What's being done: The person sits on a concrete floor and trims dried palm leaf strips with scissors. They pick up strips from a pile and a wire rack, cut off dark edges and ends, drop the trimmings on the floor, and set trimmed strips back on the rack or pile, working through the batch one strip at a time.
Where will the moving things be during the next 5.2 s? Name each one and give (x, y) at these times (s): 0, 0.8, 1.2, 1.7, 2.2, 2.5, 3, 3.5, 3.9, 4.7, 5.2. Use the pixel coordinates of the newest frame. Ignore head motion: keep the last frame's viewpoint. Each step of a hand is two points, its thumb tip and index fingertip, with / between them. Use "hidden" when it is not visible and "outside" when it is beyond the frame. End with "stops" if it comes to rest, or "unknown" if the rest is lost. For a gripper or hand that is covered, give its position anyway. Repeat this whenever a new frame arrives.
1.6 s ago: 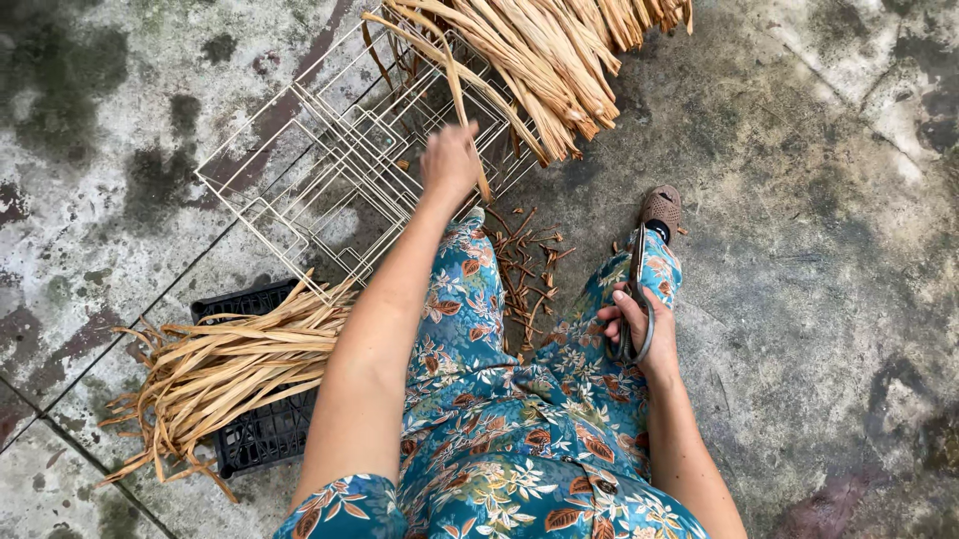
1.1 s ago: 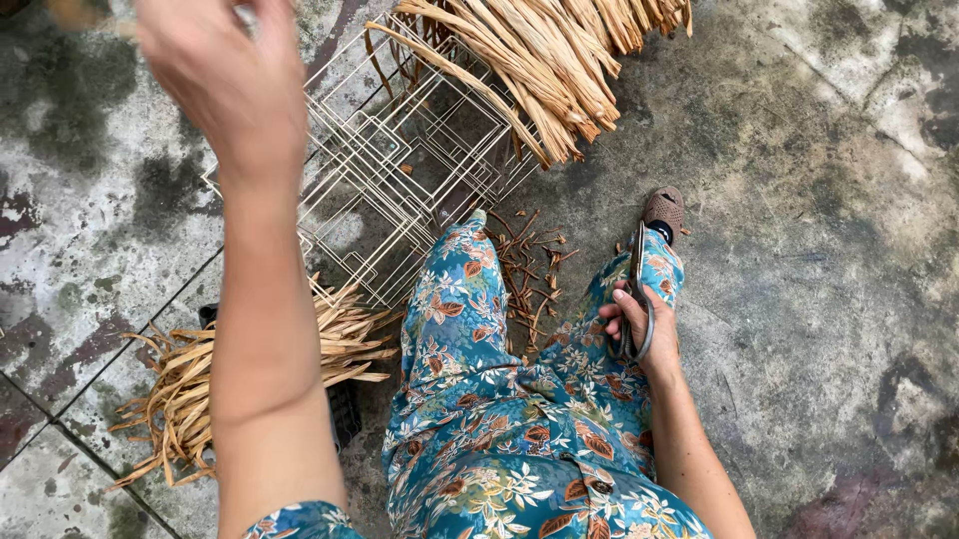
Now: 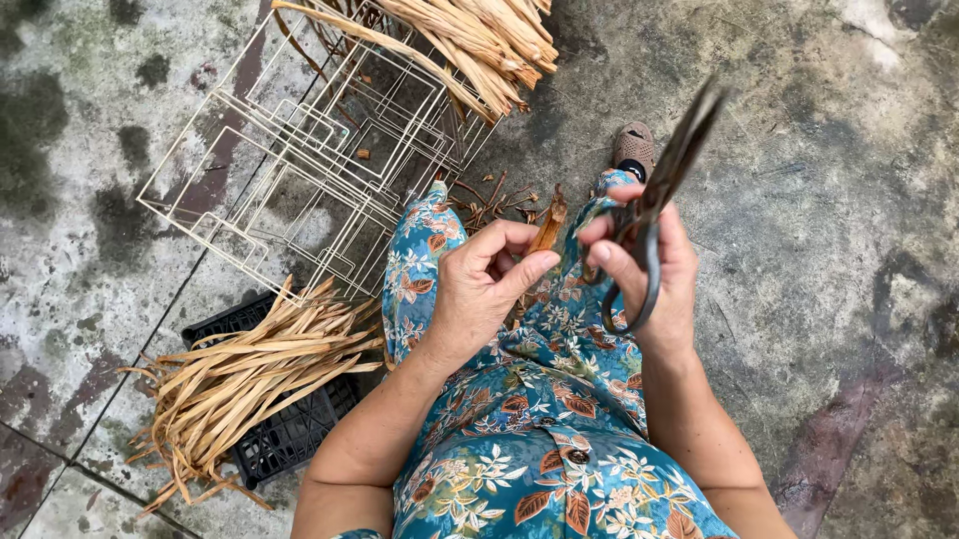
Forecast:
large metal scissors: (647, 210) (577, 282) (604, 267) (764, 223) (744, 260) (737, 263) (618, 254) (657, 245) (664, 247) (649, 206) (639, 221)
dried palm leaf strip: (517, 299) (515, 312) (524, 303) (554, 304) (534, 262) (482, 305) (493, 330) (490, 302) (477, 293) (93, 381) hidden
left hand: (554, 260)/(548, 240) (543, 257)/(545, 244) (556, 257)/(554, 239) (564, 317)/(586, 307) (364, 211)/(380, 188) (446, 229)/(452, 193) (519, 297)/(537, 250) (390, 258)/(336, 223) (566, 294)/(561, 256) (80, 412)/(72, 387) (272, 237)/(260, 220)
right hand: (590, 251)/(613, 198) (545, 327)/(568, 252) (559, 307)/(577, 258) (710, 246)/(733, 205) (713, 267)/(730, 250) (701, 279)/(732, 254) (605, 297)/(594, 239) (631, 255)/(637, 238) (643, 255)/(643, 243) (633, 215)/(631, 204) (623, 220)/(620, 215)

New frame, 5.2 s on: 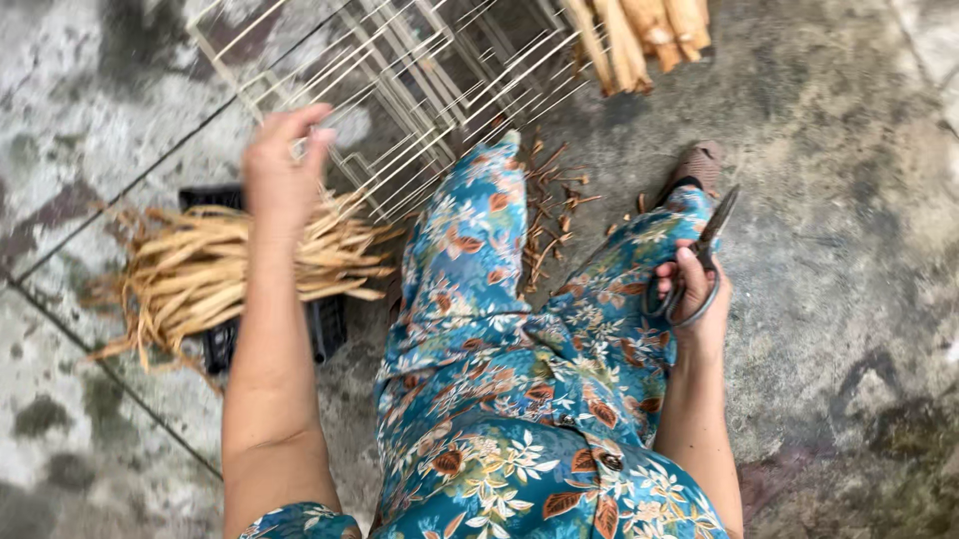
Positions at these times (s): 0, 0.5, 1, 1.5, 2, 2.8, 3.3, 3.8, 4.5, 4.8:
large metal scissors: (700, 258) (701, 254) (698, 248) (678, 248) (699, 328) (695, 275) (680, 299) (639, 283) (654, 321) (645, 315)
dried palm leaf strip: (586, 11) (586, 11) outside (606, 138) (617, 193) (560, 221) (609, 286) (670, 226) (640, 217) (620, 214)
left hand: (328, 139)/(322, 116) (584, 50)/(592, 40) (568, 19)/outside (632, 258)/(637, 223) (665, 270)/(673, 257) outside (651, 233)/(663, 212) (609, 232)/(603, 221) (631, 269)/(631, 253) (643, 284)/(633, 272)
right hand: (686, 251)/(682, 243) (691, 248)/(680, 241) (683, 245)/(675, 236) (656, 255)/(663, 233) (636, 364)/(704, 288) (651, 297)/(669, 261) (642, 299)/(671, 258) (602, 318)/(652, 269) (605, 339)/(664, 283) (600, 341)/(653, 286)

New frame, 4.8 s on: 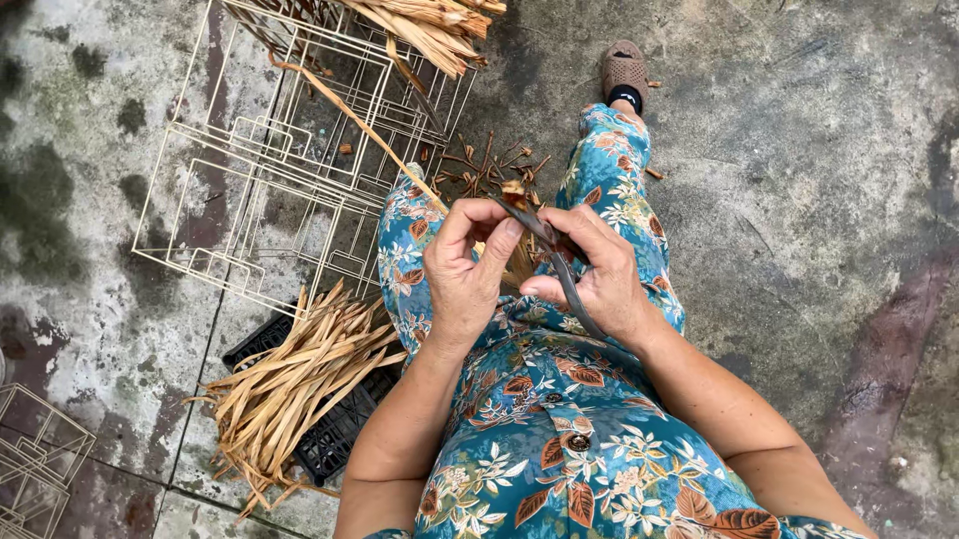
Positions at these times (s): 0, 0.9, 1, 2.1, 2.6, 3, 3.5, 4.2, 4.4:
large metal scissors: (548, 247) (547, 230) (585, 208) (776, 179) (562, 217) (566, 210) (623, 189) (698, 120) (689, 106)
dried palm leaf strip: (423, 187) (448, 186) (461, 212) (478, 314) (455, 336) (458, 336) (500, 309) (320, 296) (128, 408)
left hand: (517, 224)/(506, 218) (515, 255)/(508, 243) (492, 254)/(496, 255) (382, 213)/(379, 175) (448, 263)/(468, 235) (441, 268)/(458, 241) (370, 255)/(323, 223) (324, 314)/(316, 295) (130, 447)/(107, 433)
right hand: (521, 293)/(541, 217) (513, 277)/(525, 229) (548, 250)/(558, 200) (725, 205)/(771, 163) (563, 265)/(538, 206) (566, 260)/(550, 205) (606, 209)/(605, 187) (685, 133)/(676, 119) (680, 118)/(668, 109)

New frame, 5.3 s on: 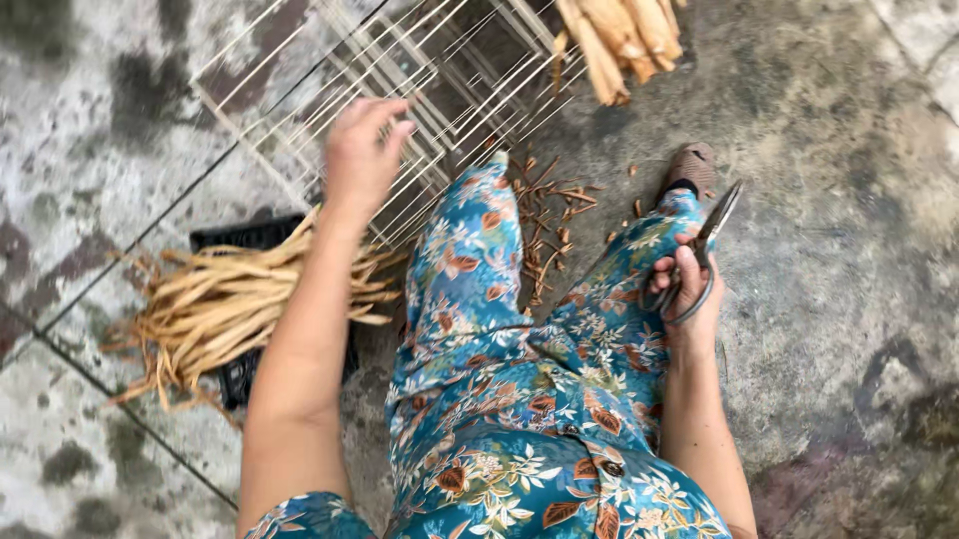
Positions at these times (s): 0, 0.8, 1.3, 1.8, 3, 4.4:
large metal scissors: (700, 252) (700, 245) (685, 236) (676, 248) (707, 304) (808, 308)
dried palm leaf strip: hidden outside outside outside (525, 319) (571, 312)
left hand: (408, 131)/(401, 110) (588, 22)/(596, 6) outside outside (699, 272)/(698, 253) (676, 362)/(675, 356)
right hand: (683, 250)/(681, 237) (685, 246)/(679, 233) (664, 243)/(663, 232) (659, 245)/(656, 234) (674, 352)/(689, 265) (746, 306)/(785, 275)

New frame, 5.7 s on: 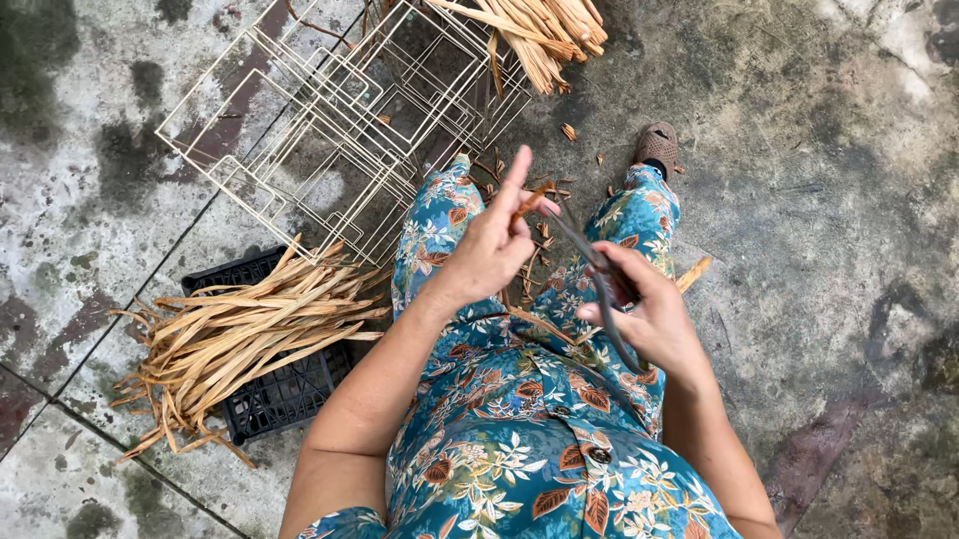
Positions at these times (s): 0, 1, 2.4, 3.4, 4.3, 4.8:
large metal scissors: (596, 269) (633, 254) (611, 218) (638, 222) (626, 221) (669, 206)
dried palm leaf strip: (532, 319) (563, 288) (175, 273) hidden hidden hidden
dried palm leaf strip: (479, 15) hidden hidden hidden (431, 134) (464, 229)
left hand: (524, 241)/(521, 146) (528, 235)/(538, 225) (202, 265)/(203, 246) (456, 57)/(454, 42) (513, 145)/(524, 131) (545, 263)/(556, 242)
right hand: (581, 316)/(601, 248) (609, 281)/(617, 247) (596, 239)/(603, 212) (620, 229)/(620, 213) (606, 229)/(608, 210) (611, 238)/(643, 187)

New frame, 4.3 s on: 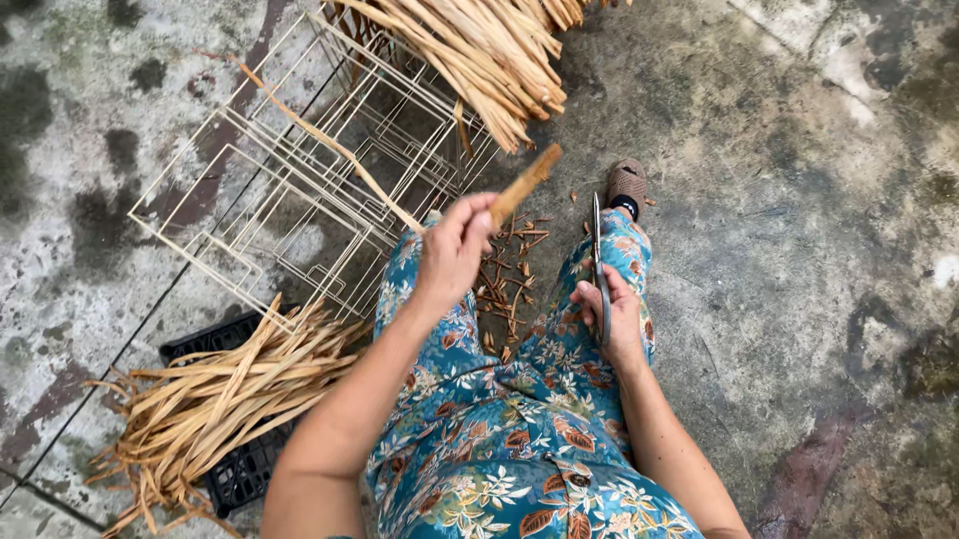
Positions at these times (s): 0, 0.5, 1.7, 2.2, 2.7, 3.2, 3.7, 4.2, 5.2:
large metal scissors: (599, 273) (630, 277) (573, 349) (600, 315) (690, 321) (677, 341) (617, 331) (640, 328) (553, 304)
dried palm leaf strip: (405, 217) (433, 314) (437, 327) (443, 317) (480, 315) (470, 287) (521, 288) (555, 307) (533, 334)
left hand: (485, 216)/(495, 201) (521, 334)/(530, 311) (542, 323)/(537, 318) (553, 334)/(551, 308) (422, 253)/(425, 241) (405, 214)/(422, 198) (524, 302)/(539, 288) (513, 298)/(528, 290) (520, 337)/(518, 304)
right hand: (581, 282)/(582, 262) (579, 310)/(606, 259) (540, 384)/(562, 324) (559, 345)/(579, 303) (659, 359)/(652, 318) (660, 360)/(675, 323) (601, 371)/(611, 310) (613, 343)/(624, 303) (564, 330)/(564, 292)

